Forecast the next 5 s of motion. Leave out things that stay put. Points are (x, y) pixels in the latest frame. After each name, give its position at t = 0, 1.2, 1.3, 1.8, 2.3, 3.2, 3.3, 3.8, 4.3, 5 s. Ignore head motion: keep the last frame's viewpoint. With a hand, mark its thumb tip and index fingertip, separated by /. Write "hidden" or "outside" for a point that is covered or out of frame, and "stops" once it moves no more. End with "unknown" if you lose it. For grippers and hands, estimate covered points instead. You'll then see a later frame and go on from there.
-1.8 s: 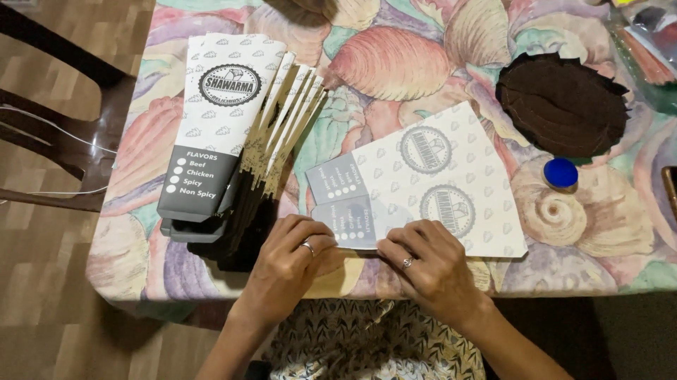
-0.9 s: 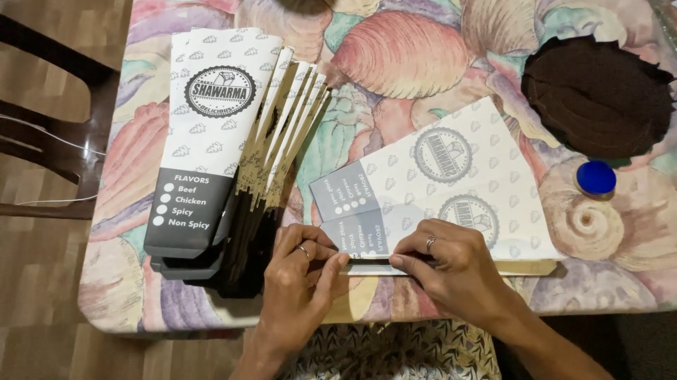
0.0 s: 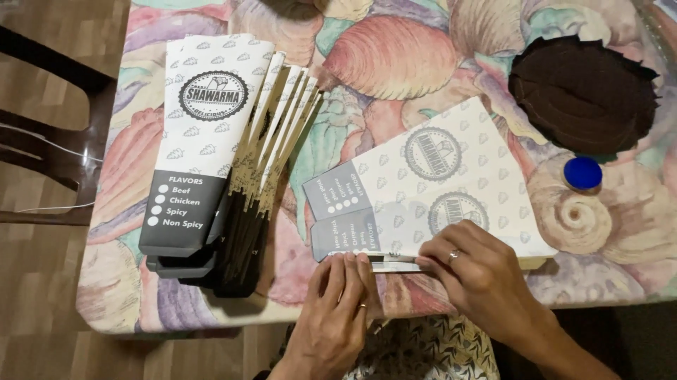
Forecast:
small jar with blue lid: (583, 174) (583, 174) (583, 174) (583, 174) (583, 174) (583, 179) (575, 186) (554, 269) (551, 267) (478, 263)
left hand: (360, 295)/(365, 260) (414, 340)/(419, 254) (415, 341)/(418, 251) (407, 334)/(419, 247) (404, 335)/(420, 249) (400, 320)/(413, 254) (371, 302)/(414, 254) (356, 307)/(416, 257) (373, 297)/(414, 256) (375, 303)/(407, 253)
right hand: (415, 260)/(426, 257) (443, 252)/(448, 247) (440, 250)/(445, 247) (464, 255)/(474, 250) (472, 255)/(493, 251) (547, 178)/(572, 173) (545, 187)/(558, 183) (534, 282)/(542, 268) (536, 279)/(543, 265) (415, 285)/(417, 262)

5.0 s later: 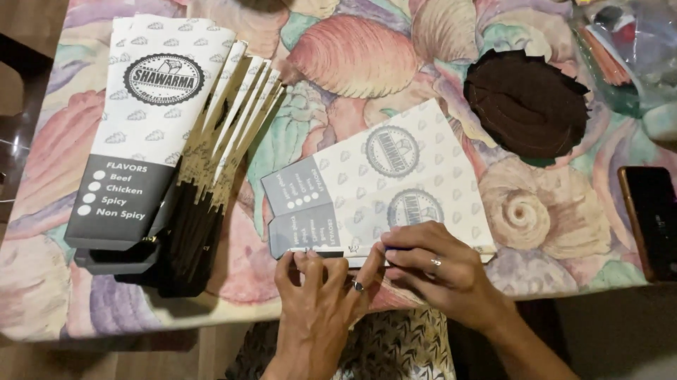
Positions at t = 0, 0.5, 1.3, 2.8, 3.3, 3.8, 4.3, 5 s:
small jar with blue lid: (443, 257) (394, 254) hidden (345, 254) (264, 260) (268, 242) (256, 239) (248, 245)
left hand: (343, 300)/(376, 248) (347, 304)/(376, 250) (334, 326)/(380, 251) (365, 277)/(353, 257) (288, 269)/(271, 250) (286, 251)/(280, 246) (271, 247)/(260, 241) (291, 273)/(304, 262)
right hand: (383, 279)/(386, 255) (388, 280)/(385, 259) (436, 273)/(436, 255) (394, 277)/(384, 258) (386, 274)/(383, 259) (389, 270)/(384, 252) (385, 272)/(380, 253) (381, 271)/(378, 260)

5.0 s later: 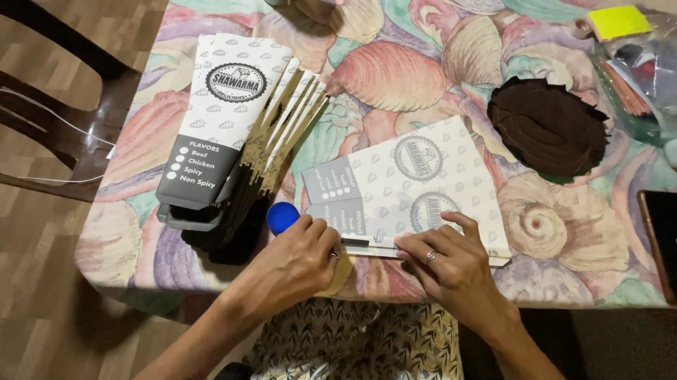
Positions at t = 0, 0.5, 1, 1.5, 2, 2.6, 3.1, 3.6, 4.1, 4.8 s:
shawarma paper wrapper: (408, 195) (410, 198) (447, 152) (409, 196) (401, 194) (405, 197) (411, 217) (415, 219) (418, 219) (418, 213)
left hand: (316, 255)/(330, 246) (371, 272)/(368, 254) (384, 276)/(364, 245) (389, 267)/(372, 222) (398, 267)/(369, 219) (394, 269)/(368, 224) (368, 254)/(359, 236) (339, 239)/(345, 232) (345, 236)/(344, 234) (362, 238)/(367, 228)
right hand: (399, 254)/(397, 242) (396, 248)/(400, 242) (500, 180)/(497, 187) (383, 250)/(392, 232) (393, 140)/(393, 139) (412, 206)/(406, 196) (401, 240)/(395, 231) (421, 257)/(419, 245) (478, 273)/(476, 259) (491, 266)/(491, 253)

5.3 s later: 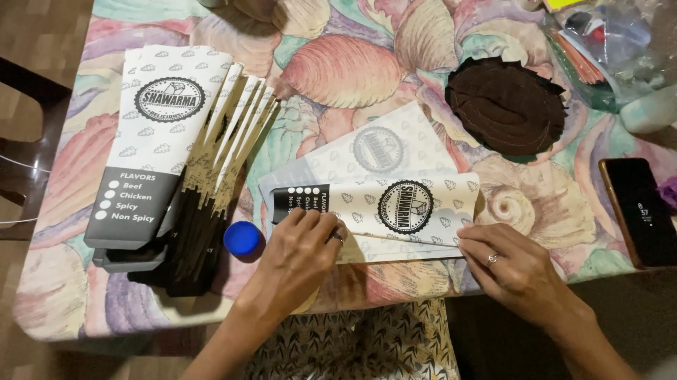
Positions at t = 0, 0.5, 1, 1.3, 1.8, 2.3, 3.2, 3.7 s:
small jar with blue lid: (243, 240) (243, 240) (243, 240) (247, 230) (349, 203) (437, 181) (435, 173) (404, 175)
left hand: (328, 245)/(336, 234) (344, 264)/(372, 224) (407, 310)/(381, 250) (404, 299)/(384, 258) (403, 287)/(387, 273) (373, 273)/(371, 233) (369, 273)/(373, 232) (406, 297)/(374, 229)
right hand: (463, 253)/(460, 244) (462, 256)/(439, 244) (309, 262)/(288, 232) (237, 242)/(226, 238) (297, 205)/(277, 190) (434, 204)/(420, 182) (434, 196)/(419, 172) (399, 186)/(385, 172)

